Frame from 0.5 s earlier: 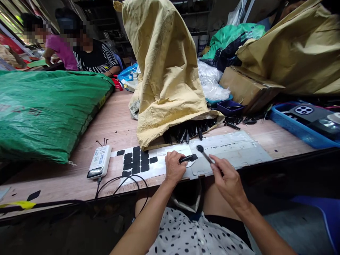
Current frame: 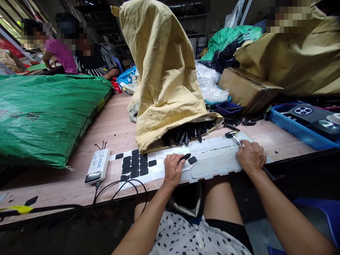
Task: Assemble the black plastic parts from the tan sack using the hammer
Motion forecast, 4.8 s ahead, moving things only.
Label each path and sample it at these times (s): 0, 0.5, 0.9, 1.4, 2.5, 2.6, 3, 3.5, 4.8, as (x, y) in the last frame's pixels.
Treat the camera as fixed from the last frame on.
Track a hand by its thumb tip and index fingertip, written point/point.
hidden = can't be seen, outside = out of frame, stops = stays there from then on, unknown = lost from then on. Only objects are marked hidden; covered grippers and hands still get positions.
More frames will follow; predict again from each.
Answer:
small hammer with black handle: (250, 154) (250, 154) (250, 155) (250, 154) (223, 162) (214, 167) (197, 175) (222, 160) (249, 159)
black plastic part: (184, 158) (199, 198) hidden hidden hidden hidden hidden hidden hidden
left hand: (184, 160)/(186, 157) (197, 199)/(202, 196) (200, 200)/(203, 196) (190, 141)/(195, 140) (185, 163)/(185, 159) (185, 163)/(185, 159) (185, 163)/(183, 160) (184, 162)/(184, 160) (179, 162)/(183, 160)
right hand: (241, 146)/(241, 142) (241, 146)/(242, 143) (241, 146)/(242, 143) (240, 146)/(241, 142) (222, 159)/(217, 153) (212, 165)/(207, 158) (199, 173)/(190, 162) (219, 159)/(216, 151) (188, 162)/(190, 167)

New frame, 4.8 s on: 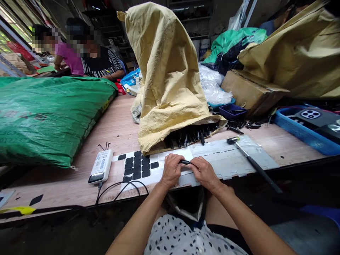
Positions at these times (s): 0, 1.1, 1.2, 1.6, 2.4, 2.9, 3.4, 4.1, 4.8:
small hammer with black handle: (253, 163) (253, 163) (253, 163) (253, 163) (253, 163) (253, 163) (253, 163) (255, 162) (218, 173)
left hand: (181, 164)/(185, 163) (186, 166)/(188, 164) (186, 165)/(189, 164) (186, 166)/(189, 164) (189, 168)/(189, 166) (190, 168)/(189, 164) (189, 167)/(188, 161) (188, 166)/(188, 162) (189, 168)/(188, 164)
right hand: (190, 165)/(192, 170) (188, 165)/(194, 171) (188, 168)/(195, 172) (189, 166)/(189, 167) (190, 170)/(192, 167) (192, 168)/(191, 164) (192, 167)/(191, 165) (244, 156)/(249, 154) (216, 176)/(210, 164)

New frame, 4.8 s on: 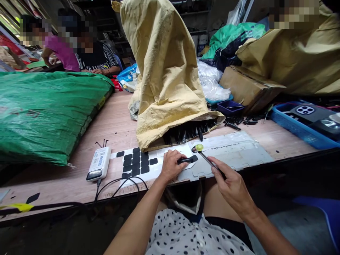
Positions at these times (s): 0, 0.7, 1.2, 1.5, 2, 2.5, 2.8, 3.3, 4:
small hammer with black handle: (216, 167) (225, 166) (249, 158) (246, 151) stops
black plastic part: (185, 161) (185, 160) (185, 159) (185, 159) (189, 195) hidden hidden hidden hidden
black plastic part: hidden hidden hidden hidden hidden hidden (188, 142) (186, 158) (187, 159)
left hand: (188, 164)/(187, 159) (185, 163)/(186, 159) (185, 161)/(186, 158) (184, 159)/(186, 158) (189, 199)/(191, 196) (189, 136)/(183, 136) (189, 145)/(187, 145) (185, 160)/(185, 158) (185, 160)/(185, 158)
right hand: (214, 170)/(208, 158) (222, 167)/(218, 157) (241, 154)/(237, 146) (237, 146)/(234, 140) (236, 147)/(233, 140) (236, 147)/(234, 139) (236, 147)/(234, 139) (237, 146)/(235, 140) (192, 161)/(192, 159)

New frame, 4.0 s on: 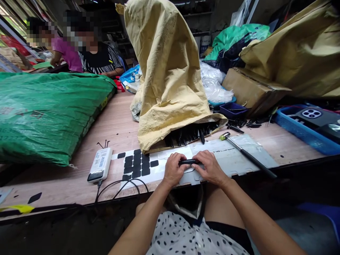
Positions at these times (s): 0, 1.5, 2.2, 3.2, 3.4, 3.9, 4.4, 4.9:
black plastic part: (189, 162) (192, 163) (192, 163) (190, 165) (190, 165) (189, 166) (202, 199) hidden
left hand: (187, 163)/(186, 161) (189, 162)/(190, 166) (189, 164)/(190, 165) (190, 167)/(189, 164) (190, 167)/(189, 164) (191, 169)/(190, 165) (200, 201)/(200, 197) (187, 173)/(188, 170)
right hand: (194, 165)/(194, 162) (191, 168)/(196, 167) (192, 166)/(193, 164) (192, 168)/(195, 166) (192, 168)/(194, 166) (194, 166)/(194, 168) (200, 161)/(197, 157) (198, 162)/(196, 159)

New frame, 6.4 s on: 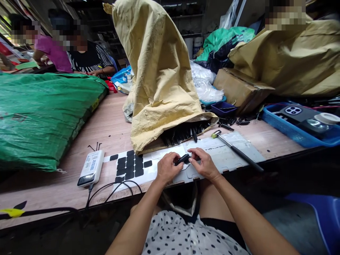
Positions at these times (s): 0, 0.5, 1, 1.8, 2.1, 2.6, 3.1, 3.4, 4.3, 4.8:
small hammer with black handle: (238, 151) (238, 151) (238, 151) (213, 162) (199, 172) (210, 166) (244, 158) stops
right hand: (191, 159)/(188, 153) (188, 161)/(187, 158) (188, 160)/(187, 160) (213, 160)/(208, 153) (201, 172)/(191, 161) (208, 165)/(202, 155) (230, 149)/(228, 144) (189, 161)/(189, 156) (185, 161)/(186, 159) (183, 162)/(187, 164)

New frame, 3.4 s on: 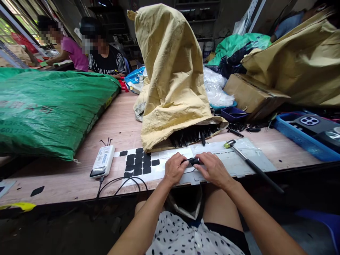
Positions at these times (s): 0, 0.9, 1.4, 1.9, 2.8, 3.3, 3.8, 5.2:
small hammer with black handle: (253, 166) (253, 166) (253, 166) (253, 166) (253, 166) (253, 166) (253, 166) (204, 170)
left hand: (188, 161)/(188, 162) (186, 159)/(186, 166) (186, 159)/(185, 167) (186, 164)/(186, 162) (198, 204)/(197, 203) (196, 199)/(196, 197) (174, 143)/(170, 142) (186, 162)/(186, 159)
right hand: (197, 163)/(197, 158) (192, 163)/(193, 161) (190, 163)/(194, 166) (191, 163)/(195, 166) (213, 148)/(213, 148) (213, 148)/(212, 148) (216, 147)/(214, 148) (198, 165)/(192, 156)

